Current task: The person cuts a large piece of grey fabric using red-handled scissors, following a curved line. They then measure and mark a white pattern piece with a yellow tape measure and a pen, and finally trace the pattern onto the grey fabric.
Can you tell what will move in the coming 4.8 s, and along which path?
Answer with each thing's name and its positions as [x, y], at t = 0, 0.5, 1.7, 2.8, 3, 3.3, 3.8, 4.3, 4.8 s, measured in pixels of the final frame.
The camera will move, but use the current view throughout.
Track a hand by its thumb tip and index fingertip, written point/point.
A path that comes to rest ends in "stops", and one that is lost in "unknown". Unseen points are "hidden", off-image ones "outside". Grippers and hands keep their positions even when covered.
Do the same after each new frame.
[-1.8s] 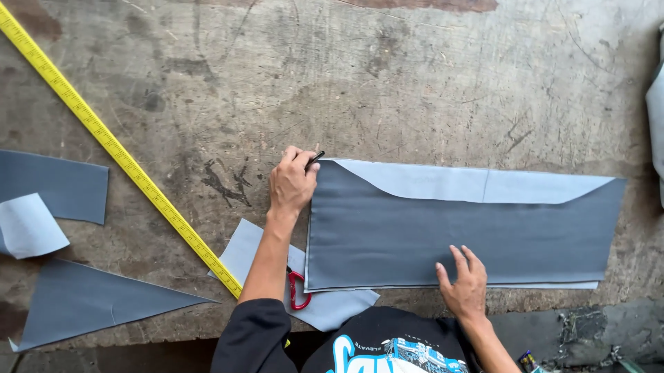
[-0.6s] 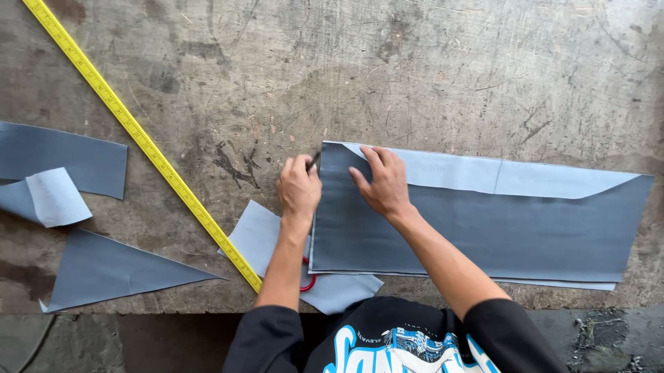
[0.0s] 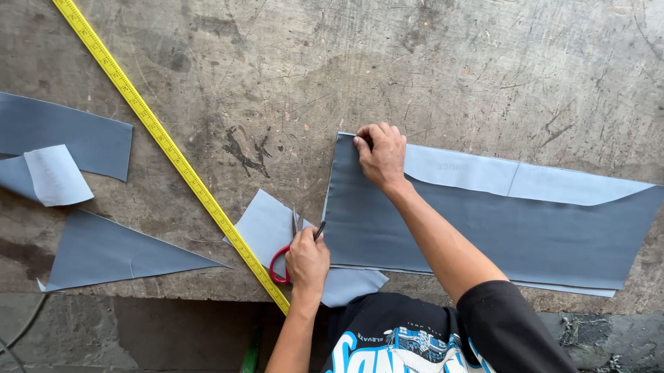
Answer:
black pen: [319, 231] [314, 247] [316, 248] [316, 249] [316, 248] [307, 251] [329, 267] [364, 267] [391, 276]
left hand: [319, 237]/[319, 234] [316, 254]/[311, 253] [316, 257]/[312, 257] [317, 256]/[313, 257] [318, 256]/[313, 257] [310, 258]/[307, 253] [329, 273]/[327, 256] [373, 275]/[360, 244] [401, 283]/[380, 261]
right hand: [355, 140]/[359, 137] [353, 138]/[357, 138] [353, 135]/[357, 136] [342, 166]/[345, 141] [342, 166]/[345, 143] [340, 171]/[346, 144] [412, 227]/[426, 202] [483, 300]/[502, 286] [598, 306]/[619, 304]

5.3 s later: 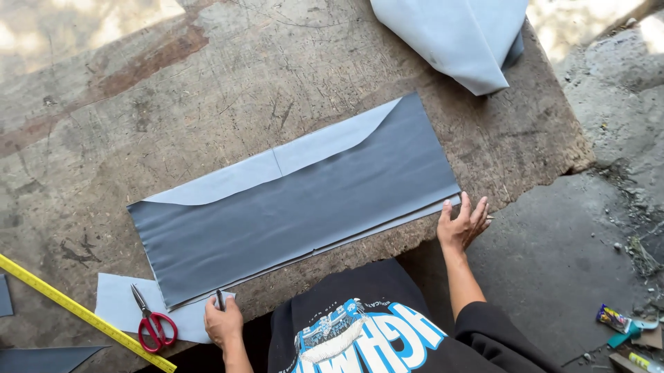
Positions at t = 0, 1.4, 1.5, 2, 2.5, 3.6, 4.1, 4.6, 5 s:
black pen: [220, 300] [214, 249] [225, 234] [262, 187] [273, 178] [293, 168] [321, 157] [341, 150] [349, 145]
left hand: [228, 296]/[214, 296] [218, 245]/[215, 240] [231, 228]/[227, 222] [266, 180]/[264, 178] [276, 171]/[274, 170] [297, 161]/[295, 160] [326, 152]/[324, 149] [347, 148]/[346, 142] [354, 145]/[353, 138]
right hand: [450, 202]/[465, 194] [421, 184]/[432, 172] [392, 184]/[397, 169] [319, 209]/[314, 188] [322, 212]/[314, 186] [322, 212]/[315, 185] [327, 210]/[321, 191] [330, 208]/[325, 190] [371, 160]/[376, 145]

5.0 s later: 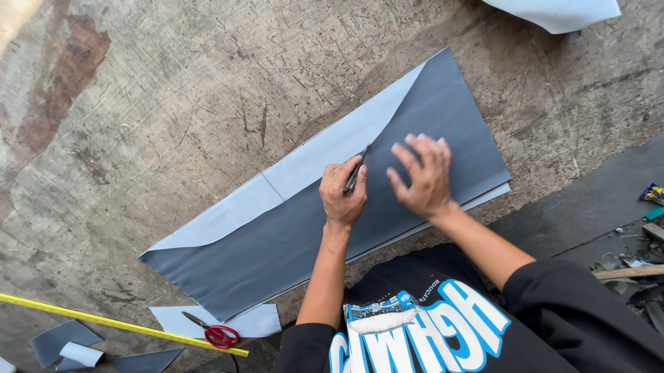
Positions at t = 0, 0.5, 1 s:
black pen: [356, 170] [362, 164] [375, 153]
left hand: [363, 166]/[360, 158] [367, 162]/[366, 153] [382, 147]/[383, 138]
right hand: [388, 171]/[392, 149] [397, 119]/[416, 91] [397, 118]/[417, 89]

